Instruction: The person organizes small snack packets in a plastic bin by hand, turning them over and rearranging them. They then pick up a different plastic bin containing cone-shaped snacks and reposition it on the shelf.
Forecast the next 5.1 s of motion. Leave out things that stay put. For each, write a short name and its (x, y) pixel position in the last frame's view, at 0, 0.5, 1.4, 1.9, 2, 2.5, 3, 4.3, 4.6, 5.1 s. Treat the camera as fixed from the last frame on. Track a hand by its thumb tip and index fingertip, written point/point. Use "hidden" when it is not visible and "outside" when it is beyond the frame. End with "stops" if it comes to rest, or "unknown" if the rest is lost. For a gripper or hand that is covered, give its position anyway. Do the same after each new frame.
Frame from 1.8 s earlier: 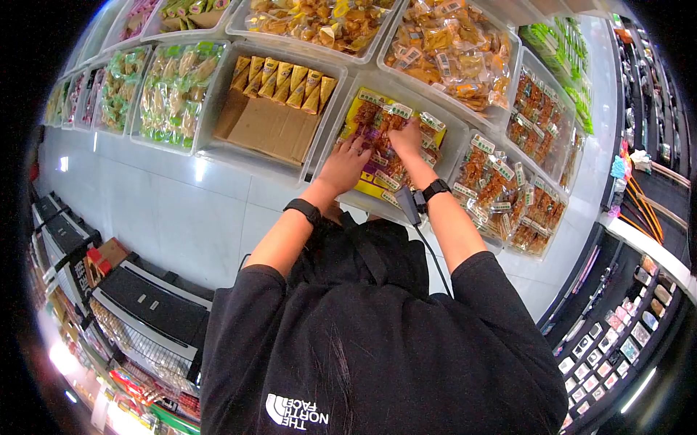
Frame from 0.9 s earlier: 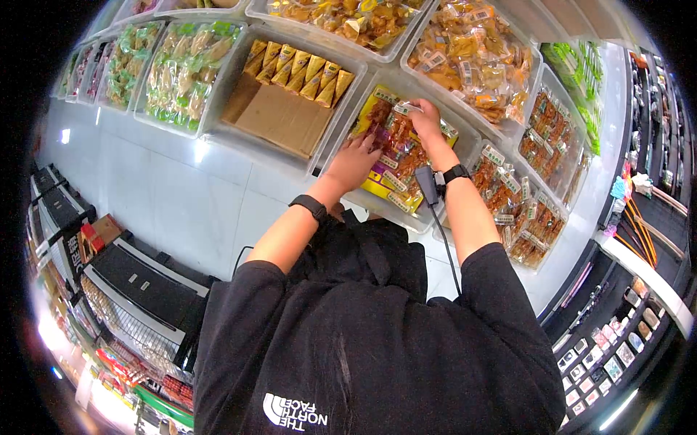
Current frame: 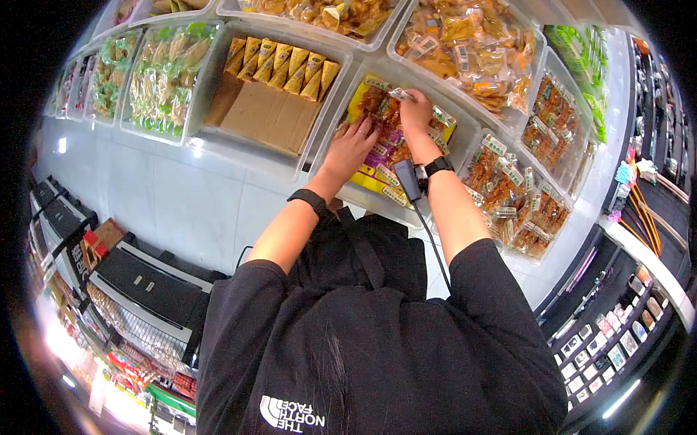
left hand: (366, 143)/(376, 126) (366, 145)/(377, 127) (362, 151)/(374, 131) (363, 149)/(376, 128) (363, 148)/(375, 128) (363, 147)/(375, 126) (363, 150)/(375, 134) (366, 152)/(383, 138) stops
right hand: (405, 93)/(407, 90) (397, 92)/(399, 89) (391, 108)/(399, 93) (403, 96)/(414, 85) (403, 96)/(413, 86) (400, 95)/(402, 94) (390, 98)/(403, 84) (437, 136)/(444, 127) (416, 157)/(420, 161) (415, 156)/(421, 160)

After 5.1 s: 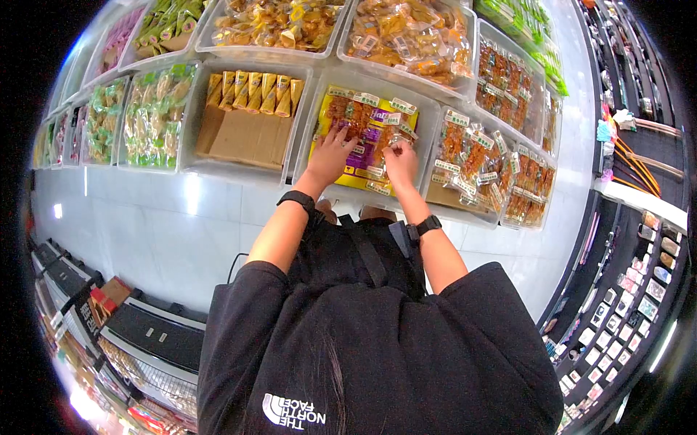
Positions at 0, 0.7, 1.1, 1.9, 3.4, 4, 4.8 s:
clear packet of red-brown snack: (388, 139) (383, 123) stops
clear packet of red-brown snack: hidden hidden hidden (400, 144) (408, 138) (407, 132) (402, 129)
left hand: (341, 152)/(355, 135) (357, 141)/(357, 132) (355, 140)/(359, 125) (363, 147)/(368, 128) (362, 145)/(366, 130) (362, 145)/(366, 131) (367, 144)/(379, 130)
right hand: (386, 145)/(392, 148) (391, 130)/(398, 126) (391, 133)/(400, 127) (410, 135)/(419, 118) (418, 124)/(424, 123) (407, 119)/(411, 121) (405, 110)/(411, 110)

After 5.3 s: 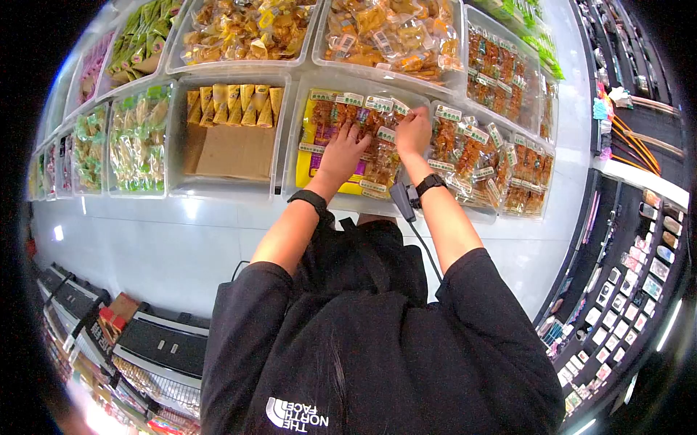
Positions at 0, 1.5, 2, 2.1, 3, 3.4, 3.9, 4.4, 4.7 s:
clear packet of red-brown snack: (383, 159) (370, 162) (366, 161) (364, 162) (319, 155) (321, 149) (322, 149) (318, 150) (314, 148)
left hand: (357, 149)/(366, 134) (359, 149)/(367, 125) (369, 147)/(360, 126) (371, 154)/(359, 133) (319, 143)/(312, 140) (327, 151)/(314, 127) (330, 161)/(311, 127) (324, 154)/(308, 128) (314, 147)/(310, 128)
right hand: (413, 112)/(414, 111) (415, 119)/(422, 109) (402, 117)/(415, 104) (402, 117)/(415, 104) (401, 113)/(411, 100) (389, 121)/(409, 102) (382, 178)/(384, 145) (384, 165)/(385, 142) (382, 174)/(389, 151)

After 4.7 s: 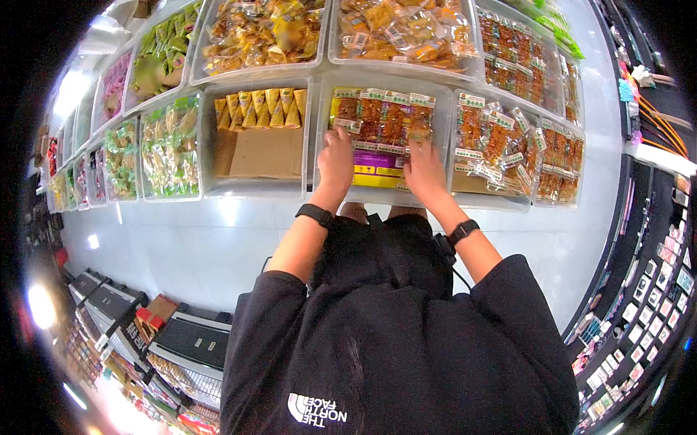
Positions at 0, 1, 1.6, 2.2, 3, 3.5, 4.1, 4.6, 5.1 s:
clear packet of red-brown snack: (409, 172) (411, 167) (422, 183) (395, 150) (374, 151) (376, 154) (373, 153) (372, 148) (370, 145)
left hand: (344, 143)/(338, 125) (357, 137)/(361, 114) (354, 139)/(359, 116) (353, 147)/(359, 113) (349, 142)/(356, 118) (346, 168)/(348, 146) (350, 168)/(355, 147) (354, 167)/(360, 150) (365, 168)/(377, 151)
right hand: (412, 166)/(417, 143) (421, 168)/(436, 152) (434, 185)/(441, 171) (400, 167)/(404, 143) (388, 176)/(397, 141) (389, 175)/(392, 146) (382, 171)/(387, 144) (381, 175)/(392, 144) (489, 150)/(493, 146)

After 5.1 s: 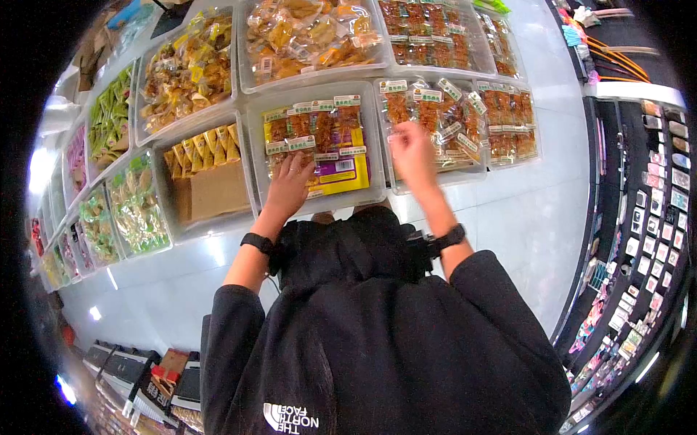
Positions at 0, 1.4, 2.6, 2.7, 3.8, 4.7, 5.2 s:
clear packet of red-brown snack: hidden hidden hidden hidden (438, 108) (357, 159) (358, 156)
left hand: (305, 181)/(313, 161) (311, 165)/(308, 157) (333, 175)/(337, 166) (335, 177)/(340, 168) (333, 176)/(336, 170) (341, 137)/(339, 124) (346, 136)/(344, 130)
right hand: (414, 129)/(418, 123) (340, 169)/(346, 162) (390, 138)/(393, 138) (420, 122)/(422, 123) (442, 110)/(447, 109) (367, 163)/(370, 156) (360, 188)/(360, 170)

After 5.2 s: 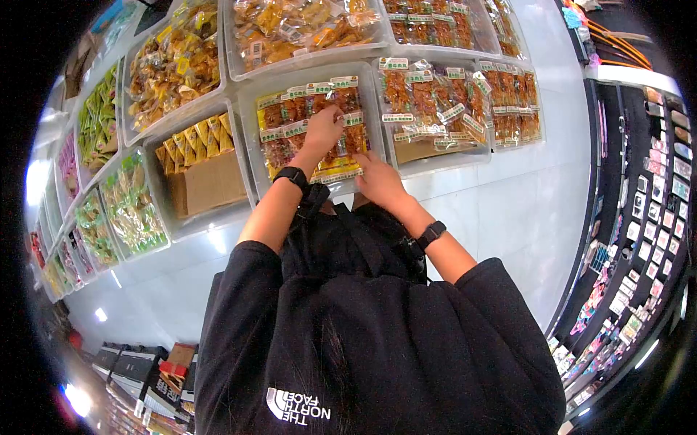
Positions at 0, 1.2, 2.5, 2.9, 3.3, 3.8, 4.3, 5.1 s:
clear packet of red-brown snack: hidden hidden (284, 124) (269, 123) stops
clear packet of red-brown snack: hidden hidden hidden hidden (421, 101) (419, 99) (417, 92) (302, 114)
left hand: (341, 119)/(338, 113) (323, 113)/(323, 104) (282, 157)/(269, 140) (283, 162)/(268, 141) (285, 161)/(276, 141) (335, 130)/(338, 123) (380, 133)/(388, 126) (284, 146)/(282, 127)
right hand: (358, 173)/(357, 154) (445, 124)/(446, 120) (283, 127)/(293, 111) (269, 123)/(277, 112) (283, 121)/(287, 107) (426, 96)/(439, 86) (421, 102)/(435, 97) (315, 115)/(320, 106)

